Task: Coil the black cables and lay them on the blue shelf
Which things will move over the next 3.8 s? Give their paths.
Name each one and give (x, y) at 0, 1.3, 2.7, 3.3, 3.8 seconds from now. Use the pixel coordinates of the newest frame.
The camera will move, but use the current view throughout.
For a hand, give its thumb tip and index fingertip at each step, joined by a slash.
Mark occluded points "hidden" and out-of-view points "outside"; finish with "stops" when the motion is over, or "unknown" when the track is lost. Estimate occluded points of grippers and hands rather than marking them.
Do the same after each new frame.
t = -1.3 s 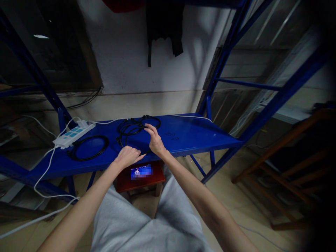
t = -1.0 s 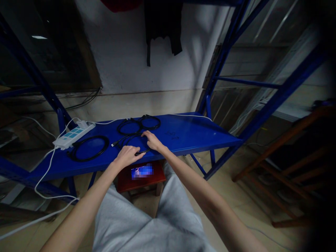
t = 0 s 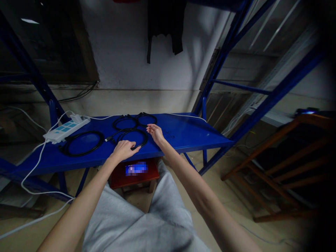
right hand: (150, 126)/(148, 125) (149, 128)/(145, 129) (158, 127)/(160, 125) (145, 127)/(145, 129) (147, 132)/(148, 134)

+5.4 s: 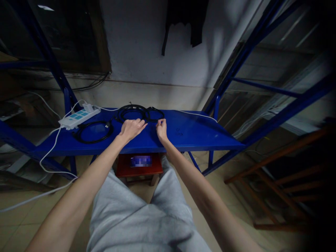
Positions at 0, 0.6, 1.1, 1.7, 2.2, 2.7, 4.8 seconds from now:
coiled black cable: (132, 117) (134, 128) stops
left hand: (147, 125)/(141, 126) (144, 133)/(141, 133) (142, 134)/(141, 132) (140, 133)/(142, 132) (140, 134)/(141, 132) (141, 134)/(141, 132) (138, 133)/(140, 132)

